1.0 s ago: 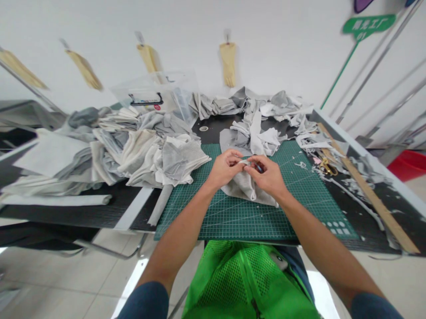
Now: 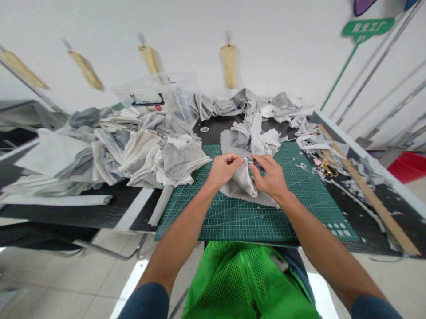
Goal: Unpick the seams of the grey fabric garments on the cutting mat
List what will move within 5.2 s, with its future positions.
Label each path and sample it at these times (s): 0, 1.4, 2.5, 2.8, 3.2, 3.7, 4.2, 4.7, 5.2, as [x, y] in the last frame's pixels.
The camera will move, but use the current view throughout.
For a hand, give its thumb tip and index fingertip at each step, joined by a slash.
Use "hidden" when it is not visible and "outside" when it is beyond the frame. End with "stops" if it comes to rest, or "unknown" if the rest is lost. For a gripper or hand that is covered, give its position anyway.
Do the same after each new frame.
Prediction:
grey fabric square with white trim: [245, 185] [244, 185] [245, 185] [246, 185] [245, 185] [247, 184] [245, 183] [244, 185] [245, 195]
small black thread snips: [258, 165] [257, 166] [259, 165] [263, 164] [259, 167] [262, 164] [262, 168] [268, 166] [260, 172]
left hand: [244, 161]/[243, 164] [244, 161]/[244, 165] [245, 163]/[247, 165] [245, 163]/[246, 165] [246, 165]/[246, 167] [247, 166]/[245, 158] [238, 158]/[233, 151] [218, 159]/[219, 151] [240, 173]/[242, 172]
right hand: [251, 167]/[249, 158] [252, 167]/[248, 160] [254, 164]/[250, 162] [255, 163]/[253, 159] [251, 167]/[247, 164] [261, 156]/[255, 161] [250, 171]/[249, 173] [255, 169]/[257, 171] [251, 175]/[249, 172]

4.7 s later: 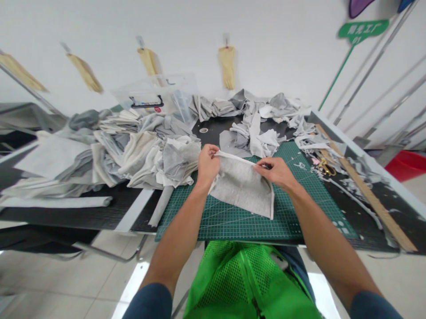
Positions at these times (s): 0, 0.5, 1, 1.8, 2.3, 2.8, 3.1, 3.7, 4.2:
grey fabric square with white trim: [243, 184] [244, 194] [238, 193] stops
small black thread snips: [266, 166] [259, 171] [263, 166] [261, 165] [263, 165] [270, 161] [264, 162] [259, 161] [254, 165]
left hand: [217, 160]/[218, 151] [239, 173]/[241, 172] [232, 172]/[239, 166] [250, 169]/[250, 169] [251, 169]/[248, 170] [248, 168]/[248, 168] [246, 166]/[245, 163] stops
right hand: [254, 168]/[256, 171] [250, 175]/[248, 172] [253, 171]/[251, 165] [249, 170]/[250, 162] [250, 168]/[250, 167] [254, 162]/[256, 161] [253, 164]/[254, 155] [252, 165]/[250, 154] [249, 168]/[244, 156]

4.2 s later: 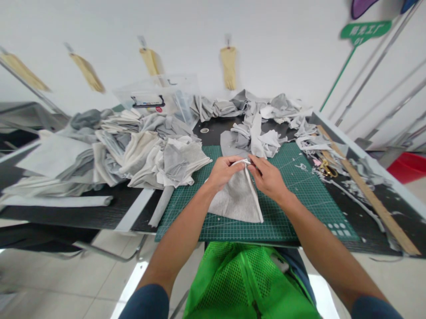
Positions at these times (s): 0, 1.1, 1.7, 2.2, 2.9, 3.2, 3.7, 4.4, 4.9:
small black thread snips: [255, 166] [263, 163] [260, 168] [263, 169] [258, 163] [257, 168] [256, 170] stops
left hand: [247, 166]/[248, 163] [248, 167]/[246, 164] [248, 168]/[247, 169] [247, 167]/[245, 168] [248, 167]/[244, 164] [246, 168]/[246, 166] [245, 168]/[248, 167] [246, 169]/[247, 168] [237, 155]/[233, 153]
right hand: [250, 169]/[245, 157] [257, 162]/[253, 158] [248, 170]/[248, 164] [251, 170]/[252, 172] [253, 168]/[249, 161] [249, 171]/[245, 163] [249, 172]/[244, 168] [254, 166]/[248, 168] [245, 178]/[250, 172]

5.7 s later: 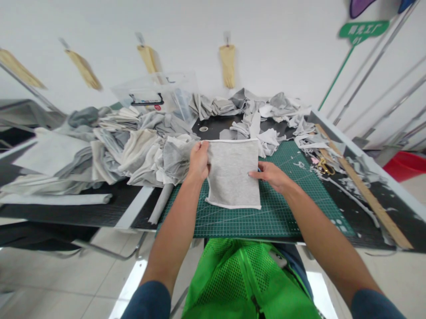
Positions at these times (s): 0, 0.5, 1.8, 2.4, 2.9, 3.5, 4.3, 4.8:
grey fabric square with white trim: [233, 174] [246, 177] [243, 169] [182, 151] [185, 152] [189, 157] stops
small black thread snips: [261, 168] [270, 157] [268, 154] [218, 157] [231, 162] [275, 159] [271, 155] [264, 161]
long grey fabric piece: [256, 128] [256, 128] [256, 128] [256, 128] [256, 128] [257, 137] [254, 139] [256, 157]
left hand: [210, 141]/[209, 146] [227, 173]/[221, 157] [228, 161]/[229, 152] [182, 160]/[184, 152] [198, 168]/[200, 165] [251, 159]/[255, 156] [247, 153]/[249, 147] [245, 165]/[248, 160]
right hand: [249, 173]/[249, 169] [261, 158]/[263, 162] [257, 155]/[257, 154] [215, 158]/[213, 158] [227, 165]/[226, 165] [272, 161]/[270, 160] [264, 159]/[264, 158] [254, 164]/[256, 162]

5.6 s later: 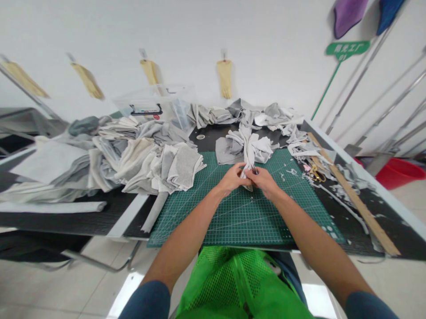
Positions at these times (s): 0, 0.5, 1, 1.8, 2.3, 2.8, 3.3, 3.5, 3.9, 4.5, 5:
small black thread snips: [254, 170] [263, 170] [257, 169] [259, 171] [261, 171] [263, 170] [263, 170] [264, 170] [259, 170] [256, 169] [252, 172]
long grey fabric piece: [248, 164] [246, 166] [249, 166] [249, 175] [246, 177] [244, 177] stops
left hand: [252, 185]/[250, 166] [232, 166]/[230, 159] [245, 177]/[242, 174] [245, 168]/[244, 172] [248, 170]/[246, 173] [249, 173]/[245, 173] [249, 174]/[247, 173] [248, 173]/[247, 174] [246, 169]/[244, 170] [243, 166]/[242, 167] [242, 167]/[243, 167]
right hand: [245, 172]/[249, 176] [260, 174]/[259, 173] [251, 169]/[245, 163] [248, 170]/[251, 177] [249, 169]/[249, 172] [251, 169]/[251, 174] [251, 169]/[250, 171] [251, 168]/[251, 170] [252, 175]/[252, 165] [251, 169]/[249, 160] [245, 174]/[244, 167]

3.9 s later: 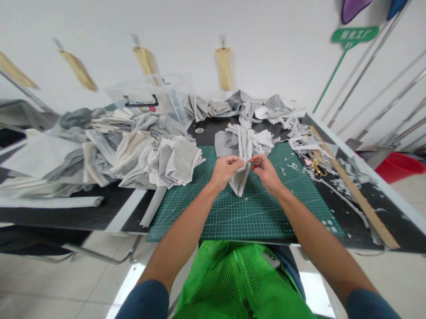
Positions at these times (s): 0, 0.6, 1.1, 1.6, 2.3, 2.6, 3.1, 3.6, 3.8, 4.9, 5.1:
small black thread snips: [259, 164] [256, 163] [252, 166] [252, 166] [252, 165] [253, 166] [253, 166] [256, 167] [255, 169] [253, 173] [253, 172]
long grey fabric piece: [242, 169] [242, 169] [241, 169] [241, 169] [241, 170] [242, 170] [242, 170] [243, 170] [243, 170] [248, 185] [251, 189]
left hand: [246, 163]/[244, 164] [243, 160]/[242, 161] [242, 161]/[243, 161] [243, 162]/[245, 161] [243, 162]/[245, 162] [243, 162]/[245, 162] [244, 162]/[245, 163] [242, 160]/[241, 161] [243, 161]/[242, 162] [246, 177]/[245, 168] [244, 179]/[240, 179]
right hand: [252, 169]/[252, 159] [251, 163]/[249, 154] [245, 168]/[243, 161] [245, 168]/[242, 161] [245, 168]/[243, 161] [245, 168]/[242, 161] [246, 166]/[243, 162] [249, 169]/[247, 166] [248, 171]/[243, 165] [252, 176]/[251, 179] [251, 176]/[252, 181]

